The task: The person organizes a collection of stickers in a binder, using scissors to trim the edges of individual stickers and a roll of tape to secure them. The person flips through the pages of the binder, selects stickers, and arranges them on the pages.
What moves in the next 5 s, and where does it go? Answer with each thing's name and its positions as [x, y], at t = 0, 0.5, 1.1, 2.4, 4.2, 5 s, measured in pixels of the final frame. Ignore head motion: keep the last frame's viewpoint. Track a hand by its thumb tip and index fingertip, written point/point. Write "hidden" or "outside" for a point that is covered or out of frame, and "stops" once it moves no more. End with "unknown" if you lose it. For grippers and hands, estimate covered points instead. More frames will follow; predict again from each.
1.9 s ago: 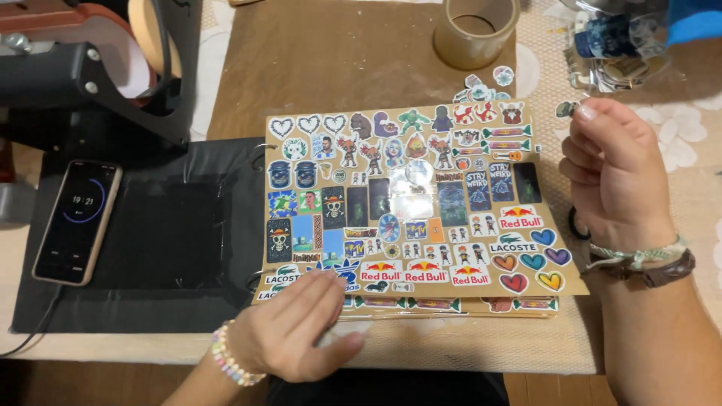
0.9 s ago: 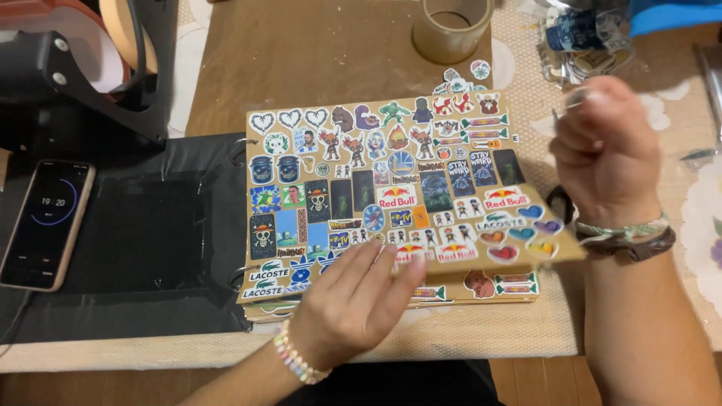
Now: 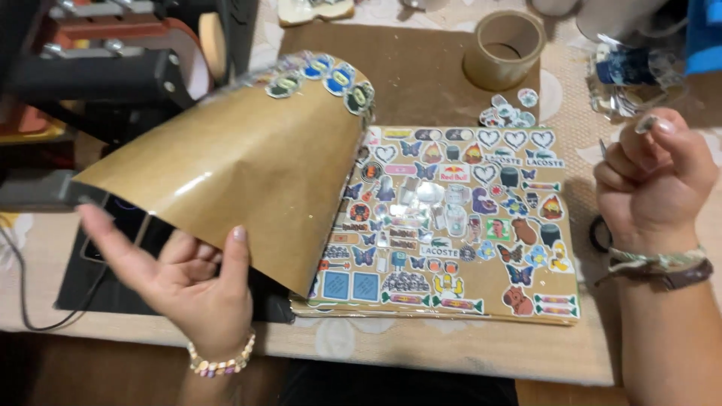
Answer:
smartphone with timer display: [116, 229] [116, 229] [116, 229] [74, 218] outside [379, 71]
brown binder page covered in stickers: [248, 169] [230, 152] [299, 165] hidden [197, 233] [197, 233]
small dark sticker: [646, 124] [636, 123] [616, 130] hidden hidden [602, 267]
left hand: [237, 228]/[91, 218] [286, 263]/[201, 324] [333, 281]/[233, 286] [161, 232]/[16, 198] outside [371, 111]/outside
right hand: [654, 129]/[656, 138] [645, 127]/[648, 142] [625, 133]/[630, 143] unknown

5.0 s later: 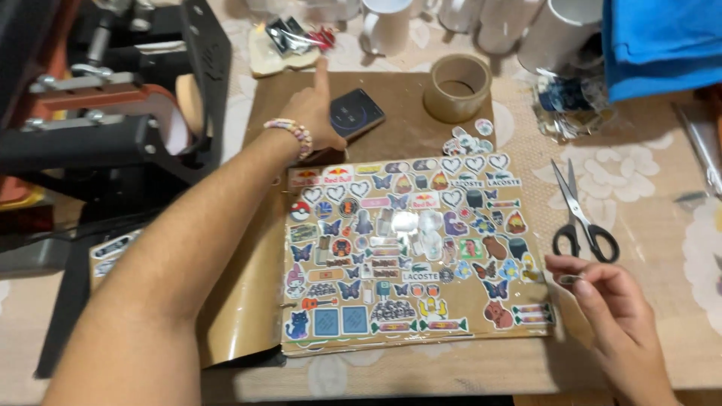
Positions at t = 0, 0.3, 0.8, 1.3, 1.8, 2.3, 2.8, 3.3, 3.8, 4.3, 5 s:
smartphone with timer display: [347, 117] [342, 115] [342, 118] [323, 109] [31, 296] outside [11, 251] [18, 252] stops
small dark sticker: [567, 279] [564, 282] [558, 286] [567, 283] [572, 258] hidden hidden hidden [559, 289] [493, 245] [450, 213]
left hand: [344, 151]/[320, 55] [336, 149]/[316, 56] [336, 151]/[317, 56] [328, 141]/[286, 50] [56, 345]/outside [35, 318]/outside [48, 269]/outside [248, 346]/[236, 301] [288, 317]/[314, 280] [292, 323]/[297, 311] [345, 349]/[357, 294]
right hand: [583, 287]/[578, 288] [579, 290]/[573, 292] [575, 293]/[567, 295] [583, 289]/[578, 290] [582, 259]/[581, 268] [577, 258]/[570, 217] unknown

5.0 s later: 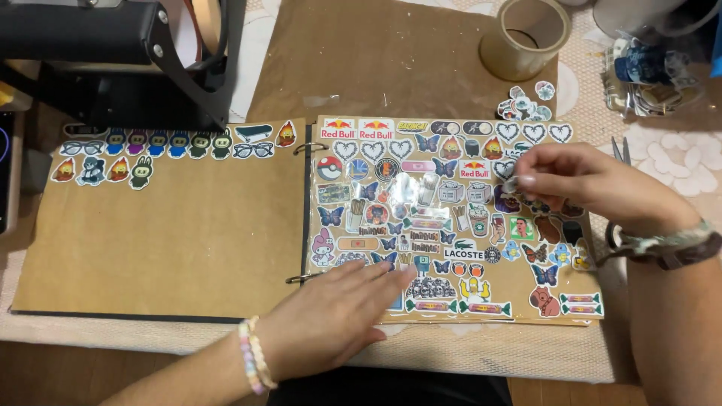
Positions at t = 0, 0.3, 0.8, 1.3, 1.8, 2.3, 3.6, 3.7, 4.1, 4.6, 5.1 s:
black-handled scissors: [626, 192] [626, 192] [626, 192] [626, 192] [626, 192] [626, 192] [626, 192] [626, 192] [626, 192] [632, 199] [645, 224]
small dark sticker: [511, 185] [414, 181] [443, 121] [414, 178] [416, 179] [415, 175] hidden hidden hidden hidden hidden
left hand: [384, 322]/[409, 266] [395, 238]/[403, 144] [397, 234]/[397, 145] [394, 235]/[400, 151] [394, 239]/[403, 150] [393, 236]/[403, 148] [427, 296]/[435, 248] [428, 293]/[424, 236] [445, 294]/[446, 286] [447, 273]/[450, 262] [483, 256]/[492, 249]
right hand: [519, 180]/[520, 190] [422, 177]/[425, 185] [447, 118]/[452, 130] [427, 171]/[425, 178] [420, 175]/[426, 183] [416, 173]/[428, 165] [478, 303]/[454, 279] [469, 303]/[455, 285] [464, 301]/[469, 282] [630, 237]/[636, 225] [611, 256]/[636, 229]

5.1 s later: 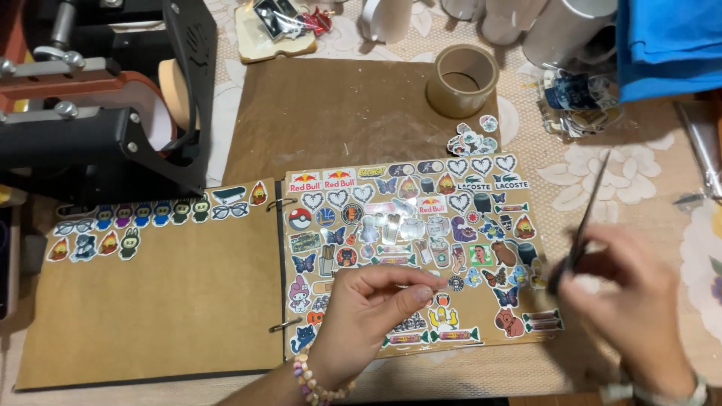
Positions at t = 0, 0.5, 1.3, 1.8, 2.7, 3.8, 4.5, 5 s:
black-handled scissors: [578, 242] [478, 329] [470, 300] [486, 295] hidden [576, 215] stops
small round green-and-white sticker: hidden hidden hidden hidden [470, 142] [440, 270] [435, 292] [434, 293]
left hand: [429, 293]/[437, 285] [437, 291]/[445, 279] [428, 269]/[422, 250] [432, 265]/[403, 221] [394, 248]/[362, 200] [419, 305]/[397, 318] [432, 305]/[349, 290] [432, 303]/[351, 305]
right hand: [554, 275]/[571, 248] [453, 372]/[473, 328] [495, 324]/[480, 296] [485, 302]/[496, 277] [465, 146]/[468, 133] [461, 298]/[442, 277] [440, 297]/[440, 278] [441, 302]/[438, 284]

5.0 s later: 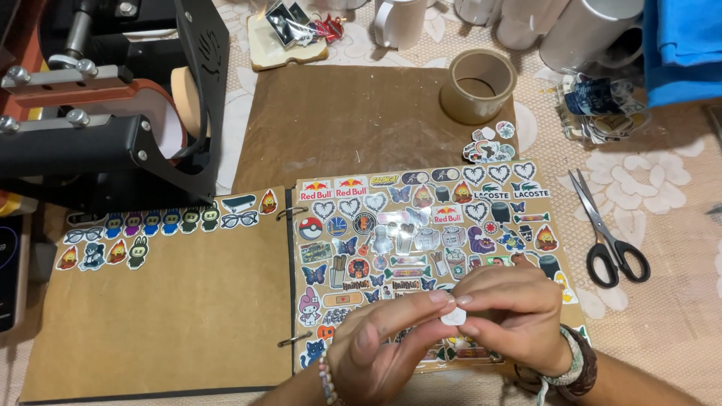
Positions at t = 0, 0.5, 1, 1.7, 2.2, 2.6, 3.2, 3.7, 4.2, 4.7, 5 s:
small round green-and-white sticker: [453, 316] [458, 309] [456, 311] [458, 308] [461, 291] [449, 286] [456, 302] [448, 300] [481, 274] [450, 287] [548, 237]
left hand: [451, 327]/[367, 336] outside/[447, 317] [443, 403]/[445, 313] [428, 366]/[430, 367] [448, 320]/[438, 334] [440, 302]/[364, 221] [439, 294]/[394, 213] [438, 292]/[400, 213] [436, 288]/[394, 212] [442, 290]/[403, 227] [373, 264]/[299, 214]
right hand: [459, 324]/[456, 304] [460, 315]/[461, 301] [455, 317]/[458, 303] [456, 315]/[458, 300] [462, 301]/[469, 271] [459, 293]/[462, 250] [488, 333]/[468, 314] [466, 297]/[460, 316] [479, 276]/[485, 268] [456, 288]/[461, 287] [556, 237]/[558, 237]

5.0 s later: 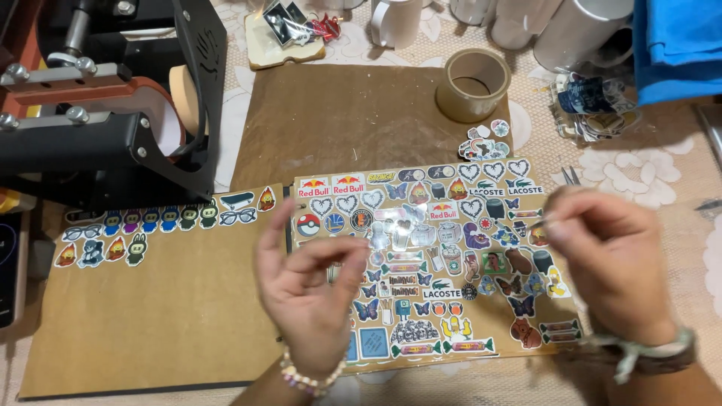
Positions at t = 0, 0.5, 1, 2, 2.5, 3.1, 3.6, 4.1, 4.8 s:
black-handled scissors: [597, 228] [597, 228] [597, 228] [597, 228] [597, 231] [612, 241] [481, 305] [481, 286] [486, 342]
small round green-and-white sticker: [538, 230] [533, 203] [528, 201] hidden hidden hidden hidden hidden hidden
left hand: [368, 257]/[295, 209] [316, 265]/[270, 227] [321, 267]/[279, 227] [314, 264]/[316, 246] [327, 278]/[334, 268] [384, 305]/[399, 287] [415, 316]/[426, 310] [416, 312]/[417, 303] [420, 299]/[424, 289]
right hand: [546, 230]/[548, 230] [543, 203]/[544, 213] [531, 201]/[533, 210] [553, 187]/[568, 180] [618, 259]/[612, 244] [609, 272]/[618, 234] [434, 324]/[461, 318] [434, 308]/[460, 299] [441, 360]/[465, 332]

